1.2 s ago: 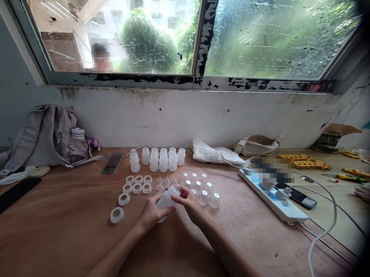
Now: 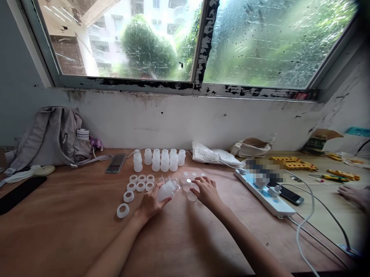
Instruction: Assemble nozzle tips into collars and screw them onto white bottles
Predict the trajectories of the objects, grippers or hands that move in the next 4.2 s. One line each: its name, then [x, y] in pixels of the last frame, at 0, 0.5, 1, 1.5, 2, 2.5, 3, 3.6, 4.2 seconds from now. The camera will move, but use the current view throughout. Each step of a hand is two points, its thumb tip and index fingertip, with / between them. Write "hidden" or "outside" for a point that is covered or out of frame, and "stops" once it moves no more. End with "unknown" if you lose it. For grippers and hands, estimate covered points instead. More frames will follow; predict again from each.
white plastic bottle: [164, 192] [167, 195] [164, 194] [164, 195] [166, 192] [167, 192] [164, 194] [149, 161] [149, 161]
white collar with clear tip: [173, 185] [175, 188] [172, 188] [171, 188] [173, 186] [171, 183] [162, 184] [150, 152] [149, 153]
clear dome cap: [191, 194] [188, 185] [176, 184] [175, 185] [176, 183] [173, 179] [162, 180] [150, 149] [149, 151]
left hand: [170, 197]/[166, 184] [171, 202]/[169, 186] [169, 200]/[167, 185] [167, 200]/[165, 187] [169, 198]/[165, 185] [170, 198]/[167, 183] [168, 193]/[162, 177] [154, 154]/[150, 149] [152, 154]/[148, 150]
right hand: [192, 187]/[191, 184] [194, 180]/[192, 178] [180, 182]/[179, 182] [177, 183]/[178, 185] [179, 186]/[176, 180] [178, 192]/[181, 172] [180, 188]/[182, 175] [180, 187]/[181, 178] [179, 189]/[179, 179]

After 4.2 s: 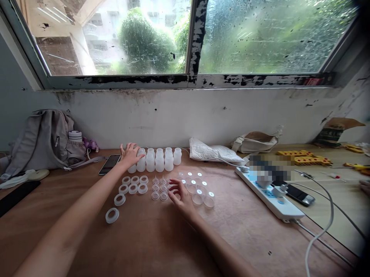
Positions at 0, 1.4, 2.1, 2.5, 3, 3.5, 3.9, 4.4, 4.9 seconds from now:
white collar ring: [142, 189] [143, 189] [157, 196] [157, 197] [157, 195] [161, 196] [161, 195] [162, 198] [162, 198]
left hand: [144, 154]/[141, 150] [147, 190]/[146, 189] [164, 199]/[161, 188] [165, 201]/[163, 188] [163, 199]/[163, 187] [162, 200]/[162, 192] [161, 197]/[162, 192] [161, 194]/[163, 196] [162, 196]/[162, 198]
right hand: [170, 192]/[170, 181] [166, 197]/[166, 194] [171, 202]/[163, 186] [170, 198]/[168, 185] [166, 194]/[165, 191] [164, 197]/[165, 196] [164, 195]/[164, 195] [165, 193]/[166, 199] [164, 195]/[167, 200]

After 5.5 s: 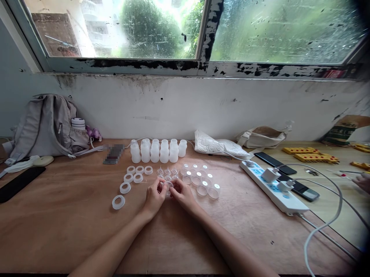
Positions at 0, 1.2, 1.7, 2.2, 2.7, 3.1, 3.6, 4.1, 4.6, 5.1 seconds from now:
white plastic bottle: [155, 152] [155, 152] [155, 152] [155, 152] [155, 152] [156, 153] [152, 167] [152, 174] [160, 182] [161, 184]
white collar ring: [167, 186] [168, 184] [168, 186] [168, 185] [175, 182] [175, 181] stops
clear nozzle tip: [168, 185] [169, 182] [171, 184] [171, 182] [179, 180] stops
left hand: [166, 185]/[167, 186] [166, 183]/[167, 181] [166, 182]/[170, 182] [171, 187]/[169, 184] [163, 166]/[164, 162] [158, 153]/[156, 150] [151, 163]/[150, 162] [158, 177]/[149, 164] [164, 188]/[160, 174] [165, 190]/[163, 177]
right hand: [170, 187]/[169, 187] [175, 180]/[171, 178] [174, 180]/[175, 186] [176, 180]/[177, 186] [184, 176]/[184, 182] [183, 176]/[183, 183] [183, 176]/[183, 183] [184, 176]/[183, 182] [181, 175]/[180, 174] [182, 176]/[181, 179]

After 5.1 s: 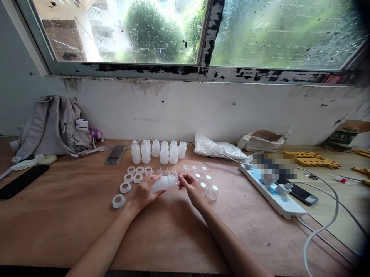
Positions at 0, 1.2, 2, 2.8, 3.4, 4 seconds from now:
white plastic bottle: [160, 184] [166, 192] [171, 203] [160, 186] [156, 179] [160, 182]
white collar ring: [172, 180] [175, 186] [179, 190] [167, 178] [165, 173] [171, 176]
clear nozzle tip: [176, 179] [180, 183] hidden [170, 176] [169, 171] [175, 175]
clear dome cap: [187, 177] [187, 177] [187, 177] [187, 177] [185, 178] [177, 175]
left hand: [164, 190]/[162, 177] [173, 197]/[170, 189] [176, 205]/[180, 203] [163, 191]/[162, 178] [159, 183]/[156, 171] [163, 187]/[159, 174]
right hand: [180, 176]/[179, 179] [174, 183]/[172, 181] [174, 182]/[171, 181] [160, 175]/[162, 174] [186, 176]/[184, 174] [179, 169]/[177, 168]

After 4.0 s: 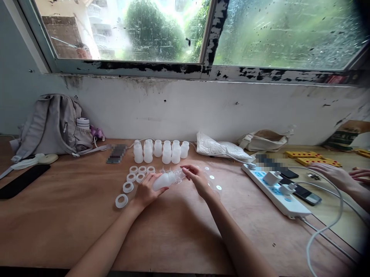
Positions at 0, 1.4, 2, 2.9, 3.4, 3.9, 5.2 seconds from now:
white plastic bottle: [163, 182] [165, 193] [163, 180] [156, 153] stops
white collar ring: [175, 176] [176, 190] [172, 174] [157, 144] stops
clear dome cap: [181, 175] [179, 189] [177, 171] [156, 141] stops
white collar ring: [140, 178] [140, 178] [140, 178] hidden hidden [138, 178] [158, 180]
left hand: [166, 187]/[163, 174] [168, 200]/[168, 184] [166, 185]/[162, 172] [145, 176]/[146, 172] [144, 177]/[145, 173] [144, 178]/[145, 173] [162, 184]/[163, 174]
right hand: [184, 169]/[181, 168] [175, 179]/[170, 184] [180, 165]/[177, 168] [155, 142]/[156, 140] [160, 148]/[161, 145] [164, 185]/[164, 184] [168, 186]/[164, 175]

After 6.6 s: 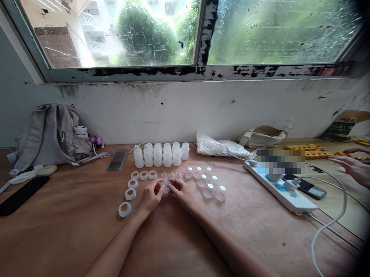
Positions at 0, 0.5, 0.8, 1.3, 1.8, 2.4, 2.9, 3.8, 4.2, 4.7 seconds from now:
left hand: [164, 186]/[165, 181] [164, 189]/[164, 190] [165, 189]/[164, 190] [167, 190]/[169, 184] [164, 190]/[167, 184] [163, 189]/[165, 184] [165, 190]/[165, 185] [166, 187]/[164, 189] [165, 186]/[165, 187] [165, 187]/[163, 190]
right hand: [168, 185]/[167, 182] [168, 189]/[167, 189] [169, 190]/[168, 190] [169, 186]/[167, 182] [167, 189]/[166, 183] [167, 189]/[165, 183] [167, 188]/[166, 185] [168, 185]/[166, 189] [168, 185]/[166, 186] [167, 187]/[167, 190]

